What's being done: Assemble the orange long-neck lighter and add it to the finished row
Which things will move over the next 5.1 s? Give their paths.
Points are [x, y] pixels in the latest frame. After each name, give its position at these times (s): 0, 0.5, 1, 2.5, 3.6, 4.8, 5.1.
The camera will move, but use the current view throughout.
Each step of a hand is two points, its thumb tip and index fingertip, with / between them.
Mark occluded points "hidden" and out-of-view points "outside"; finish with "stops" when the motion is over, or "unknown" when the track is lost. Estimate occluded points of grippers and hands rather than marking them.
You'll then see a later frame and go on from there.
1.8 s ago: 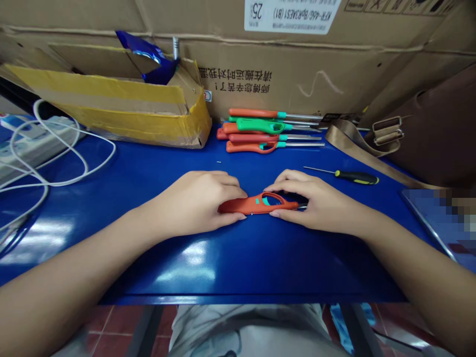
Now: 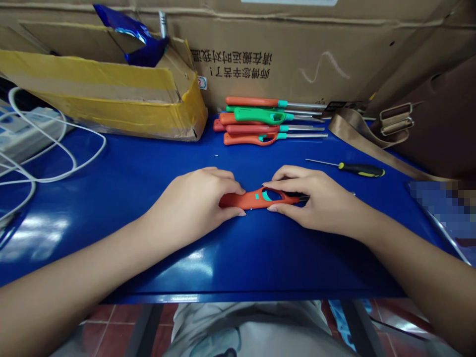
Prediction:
orange long-neck lighter: [260, 198] [259, 195] [262, 189] [276, 178] [265, 187] [282, 196] [281, 193]
left hand: [241, 210]/[242, 199] [239, 206]/[243, 196] [252, 199]/[256, 194] [253, 174]/[257, 170] [243, 197]/[249, 190] [267, 201]/[249, 211] [266, 193]/[248, 208]
right hand: [273, 207]/[260, 192] [275, 205]/[263, 187] [283, 193]/[269, 190] [281, 191]/[275, 176] [283, 195]/[280, 194] [281, 210]/[290, 207] [280, 204]/[285, 201]

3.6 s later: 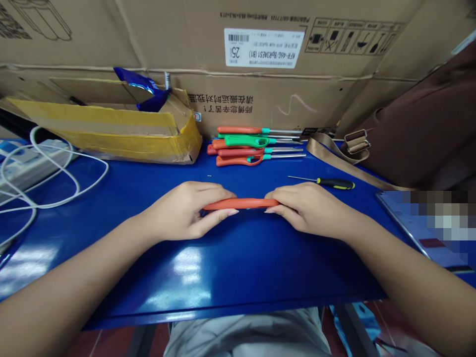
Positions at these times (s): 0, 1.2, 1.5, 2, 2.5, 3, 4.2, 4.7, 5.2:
orange long-neck lighter: [251, 203] [265, 210] [264, 208] [263, 205] [263, 206] [265, 205] [270, 210] [275, 209] [275, 209]
black and yellow screwdriver: [329, 182] [329, 182] [329, 182] [329, 182] [320, 178] [312, 174] [257, 175] [295, 167] [301, 168]
tiny metal screw: [209, 176] [209, 176] [209, 176] [209, 176] [209, 176] [209, 176] [217, 185] [245, 196] [248, 202]
left hand: [233, 213]/[238, 207] [252, 215]/[238, 226] [251, 209]/[237, 223] [250, 215]/[251, 197] [243, 215]/[244, 206] [237, 219]/[244, 204] [245, 222]/[249, 207] [250, 205]/[249, 196] [247, 206]/[248, 208]
right hand: [267, 210]/[267, 209] [267, 223]/[274, 220] [265, 217]/[270, 215] [261, 217]/[260, 207] [295, 183]/[286, 186] [319, 181]/[312, 179] [269, 175]/[266, 164] [308, 152]/[304, 151] [316, 152]/[312, 147]

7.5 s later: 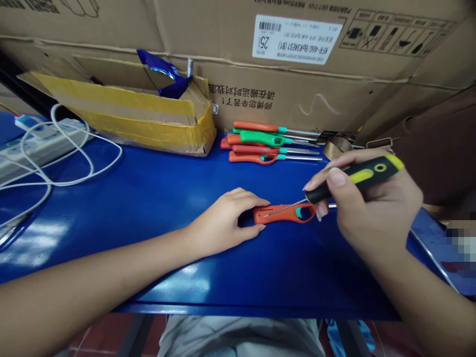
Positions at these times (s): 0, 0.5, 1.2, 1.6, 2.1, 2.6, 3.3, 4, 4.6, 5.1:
orange long-neck lighter: [289, 212] [287, 215] [286, 216] [286, 216] [287, 219] [283, 221] [286, 221] [290, 218] [288, 218] [286, 217]
black and yellow screwdriver: [332, 186] [325, 190] [323, 194] [320, 195] [290, 185] [293, 192] [301, 192] [305, 188] [298, 191] [283, 189]
left hand: [264, 228]/[271, 204] [269, 237]/[274, 213] [269, 236]/[274, 214] [269, 236]/[276, 215] [265, 235]/[273, 216] stops
right hand: [328, 171]/[333, 168] [311, 179]/[318, 174] [305, 189]/[315, 179] [296, 196]/[313, 173] [286, 203]/[264, 161] [273, 205]/[263, 162] [284, 195]/[278, 168] [291, 196]/[280, 160] [291, 201]/[273, 164] [286, 198]/[262, 156]

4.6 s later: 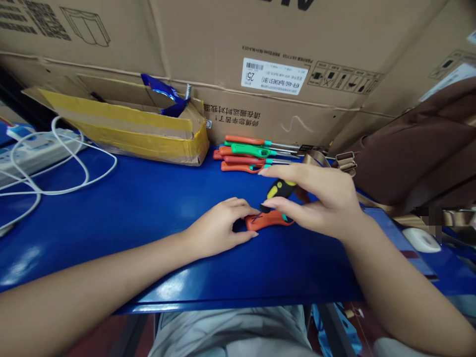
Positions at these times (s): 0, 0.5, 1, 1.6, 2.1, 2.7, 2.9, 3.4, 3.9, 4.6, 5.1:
orange long-neck lighter: [274, 218] [272, 218] [269, 220] [269, 219] [273, 215] [272, 219] [273, 218] [285, 235] [276, 230] [271, 224] [258, 214]
black and yellow screwdriver: [277, 191] [266, 190] [276, 192] [272, 197] [276, 185] [288, 193] [288, 192] [282, 192] [283, 194] [287, 190] [320, 171]
left hand: [256, 234]/[261, 219] [256, 234]/[260, 220] [255, 233]/[259, 222] [257, 232]/[260, 220] [257, 232]/[261, 218] [258, 232]/[261, 219] [258, 231]/[260, 220] [258, 230]/[262, 220] [260, 234]/[259, 223] [256, 232]/[255, 221] [241, 225]/[239, 209]
right hand: [272, 199]/[258, 172] [268, 197]/[250, 166] [263, 203]/[255, 175] [271, 203]/[255, 183] [271, 195]/[256, 161] [272, 200]/[260, 176] [276, 199]/[259, 178] [269, 199]/[257, 184] [264, 211]/[260, 186] [273, 202]/[259, 176] [318, 173]/[318, 163]

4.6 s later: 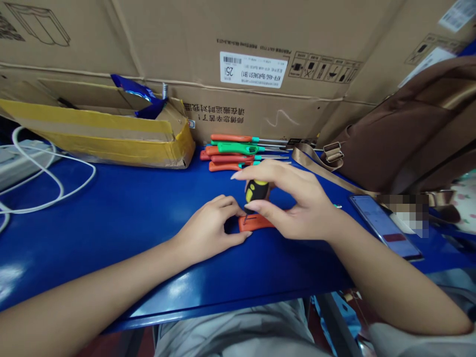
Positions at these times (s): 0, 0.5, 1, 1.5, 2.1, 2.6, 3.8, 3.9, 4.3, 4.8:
orange long-neck lighter: [262, 222] [248, 214] [245, 212] [231, 181] [228, 179] [221, 182] [234, 194] [234, 194] [234, 198] [233, 199]
black and yellow screwdriver: [255, 191] [305, 165] [300, 174] hidden hidden hidden [307, 176] stops
left hand: [248, 232]/[246, 220] [232, 226]/[229, 210] [240, 220]/[246, 206] [216, 189]/[229, 173] [215, 185]/[221, 183] [224, 189]/[217, 185] [233, 201]/[226, 201] [235, 201]/[227, 203] [237, 202]/[227, 211] [237, 202]/[226, 214]
right hand: [255, 201]/[238, 175] [305, 166]/[305, 156] [308, 178]/[298, 172] [285, 184]/[276, 173] [294, 169]/[290, 167] [293, 175]/[290, 170] [266, 196]/[262, 197] [264, 197]/[261, 198] [265, 199]/[262, 203] [265, 200]/[260, 204]

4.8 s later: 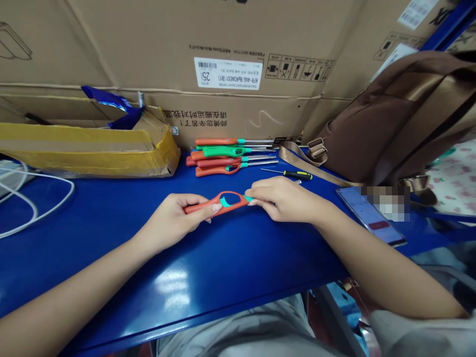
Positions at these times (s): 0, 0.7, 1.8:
orange long-neck lighter: [220, 204] [225, 210] [229, 142]
left hand: [224, 207]/[214, 219] [220, 219]/[220, 211] [219, 148]/[215, 137]
right hand: [251, 202]/[249, 206] [247, 216]/[252, 217] [257, 181]/[248, 162]

